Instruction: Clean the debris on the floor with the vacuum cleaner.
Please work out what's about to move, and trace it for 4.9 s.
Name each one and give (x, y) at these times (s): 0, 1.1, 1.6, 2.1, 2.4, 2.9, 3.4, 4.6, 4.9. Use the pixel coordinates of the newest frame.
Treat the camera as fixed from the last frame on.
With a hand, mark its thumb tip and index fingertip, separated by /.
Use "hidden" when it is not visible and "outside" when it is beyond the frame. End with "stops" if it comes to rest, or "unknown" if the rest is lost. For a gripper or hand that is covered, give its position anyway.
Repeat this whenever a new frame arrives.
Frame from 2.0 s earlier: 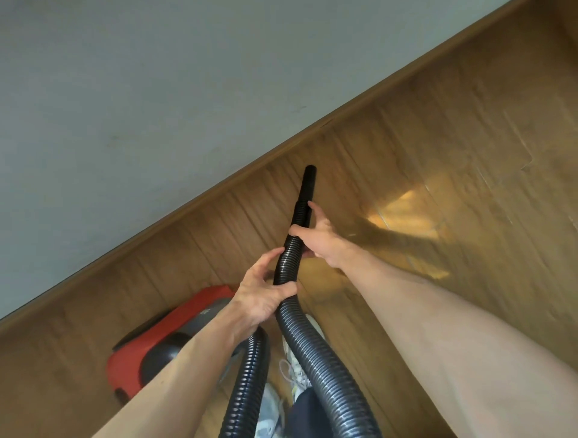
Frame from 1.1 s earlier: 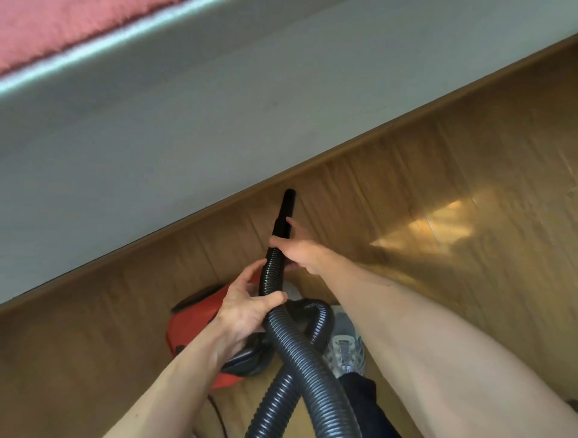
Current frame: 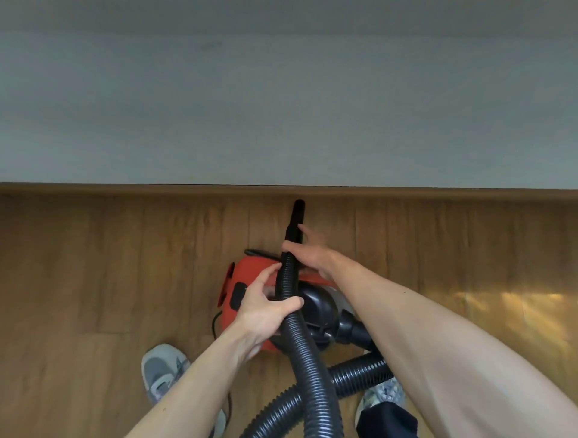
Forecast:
black ribbed vacuum hose: (295, 330) (244, 333) (199, 342) (162, 349) (132, 356) (115, 348) (83, 343) (46, 322) (12, 327)
left hand: (303, 299)/(285, 260) (237, 300)/(218, 273) (194, 305)/(183, 281) (157, 310)/(148, 289) (128, 310)/(116, 294) (97, 308)/(93, 294) (51, 307)/(42, 290) (22, 295)/(5, 270) outside
right hand: (281, 246)/(297, 225) (214, 257)/(223, 227) (189, 251)/(197, 231) (154, 262)/(163, 238) (118, 267)/(129, 243) (114, 258)/(127, 238) (70, 266)/(87, 238) (31, 259)/(55, 233) outside/(18, 238)

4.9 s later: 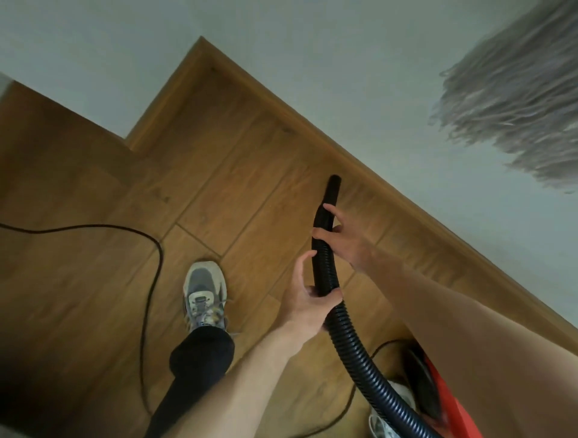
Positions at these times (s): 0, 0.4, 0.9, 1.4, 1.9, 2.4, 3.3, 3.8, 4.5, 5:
black ribbed vacuum hose: (341, 330) (317, 305) (278, 255) (244, 225) (240, 247) (337, 385) outside outside outside outside
left hand: (345, 294)/(324, 252) (315, 270)/(292, 231) (274, 219)/(254, 188) (234, 185)/(215, 160) (234, 203)/(220, 172) (346, 342)/(327, 289) outside outside outside outside
right hand: (310, 232)/(322, 204) (280, 213)/(289, 185) (245, 173)/(256, 147) (205, 146)/(218, 121) (219, 161)/(234, 139) (318, 257)/(335, 231) outside outside outside outside

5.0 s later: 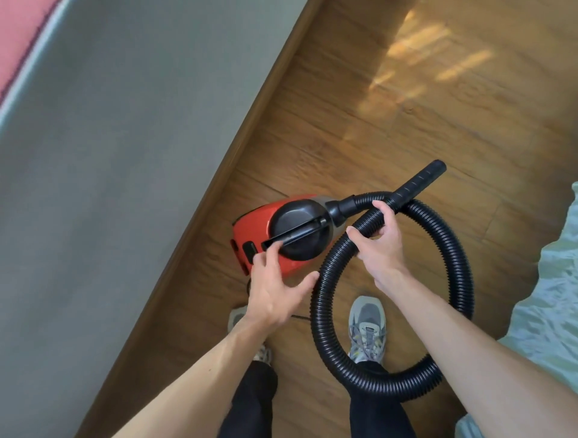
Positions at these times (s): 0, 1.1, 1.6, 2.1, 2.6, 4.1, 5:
black ribbed vacuum hose: (361, 378) (347, 307) (342, 315) (375, 354) (421, 373) (428, 437) outside
left hand: (317, 272)/(283, 237) (305, 232)/(253, 246) (305, 231)/(260, 245) (338, 230)/(306, 204) (397, 281)/(393, 218) (375, 367)/(321, 301) outside
right hand: (345, 230)/(366, 199) (346, 228)/(358, 198) (340, 236)/(349, 205) (354, 219)/(365, 187) (393, 205)/(414, 172) (316, 276)/(295, 210) (293, 437)/(248, 417)

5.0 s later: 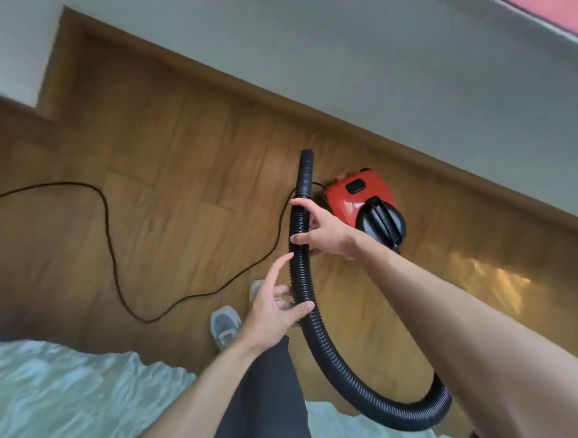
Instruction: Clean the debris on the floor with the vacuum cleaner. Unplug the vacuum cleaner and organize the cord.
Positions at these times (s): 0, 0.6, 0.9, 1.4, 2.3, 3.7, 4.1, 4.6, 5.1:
black ribbed vacuum hose: (348, 384) (362, 347) (374, 339) (355, 330) outside hidden hidden hidden hidden
left hand: (312, 305)/(293, 255) (337, 302)/(312, 272) (353, 311)/(334, 288) (332, 296)/(323, 280) outside unknown
right hand: (295, 240)/(289, 204) (308, 262)/(296, 233) (326, 276)/(314, 252) (316, 265)/(312, 245) (252, 344)/(145, 192) unknown

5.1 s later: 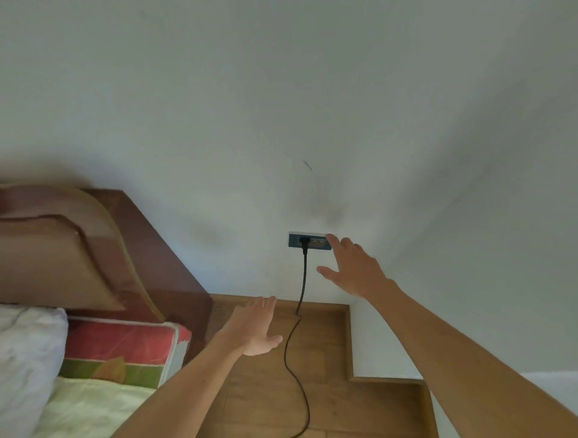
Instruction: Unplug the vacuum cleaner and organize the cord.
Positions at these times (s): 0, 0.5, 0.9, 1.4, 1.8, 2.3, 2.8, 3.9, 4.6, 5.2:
black power cord with plug: (287, 348) (287, 348) (306, 301) (304, 305) (302, 306) (294, 345) (255, 325) outside hidden hidden
left hand: (283, 334)/(275, 293) (313, 305)/(306, 288) (307, 304)/(307, 298) (305, 308)/(303, 299) (303, 309)/(302, 299) (296, 357)/(295, 346) (259, 332)/(256, 322) outside unknown
right hand: (317, 264)/(327, 233) (298, 250)/(310, 247) (299, 243)/(307, 248) (300, 245)/(306, 252) (301, 245)/(306, 252) (292, 286)/(298, 294) (247, 255)/(254, 263) outside unknown

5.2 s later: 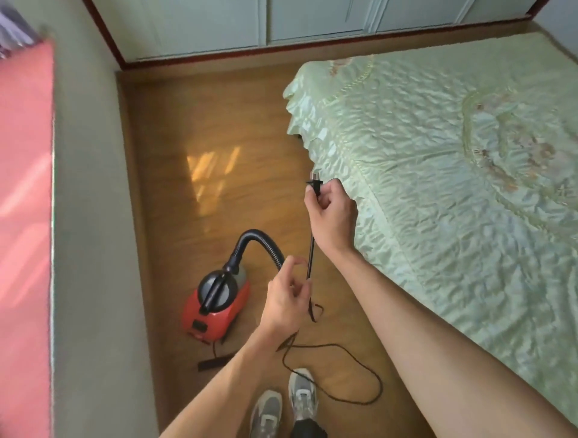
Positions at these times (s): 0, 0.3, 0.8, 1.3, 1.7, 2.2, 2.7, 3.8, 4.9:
black power cord with plug: (312, 312) (272, 315) (243, 345) (207, 352) (184, 353) (209, 343) (216, 336) (224, 331) (266, 333)
left hand: (306, 281)/(307, 268) (258, 280)/(255, 269) (224, 317)/(223, 306) (190, 326)/(194, 316) (176, 326)/(182, 317) (196, 318)/(199, 310) (201, 315)/(203, 309) (220, 295)/(217, 283) (223, 284)/(218, 275)
right hand: (310, 188)/(319, 200) (242, 201)/(251, 210) (220, 245)/(229, 252) (212, 258)/(217, 267) (208, 269)/(210, 276) (215, 269)/(218, 275) (217, 268)/(222, 274) (223, 268)/(227, 275) (284, 314)/(303, 307)

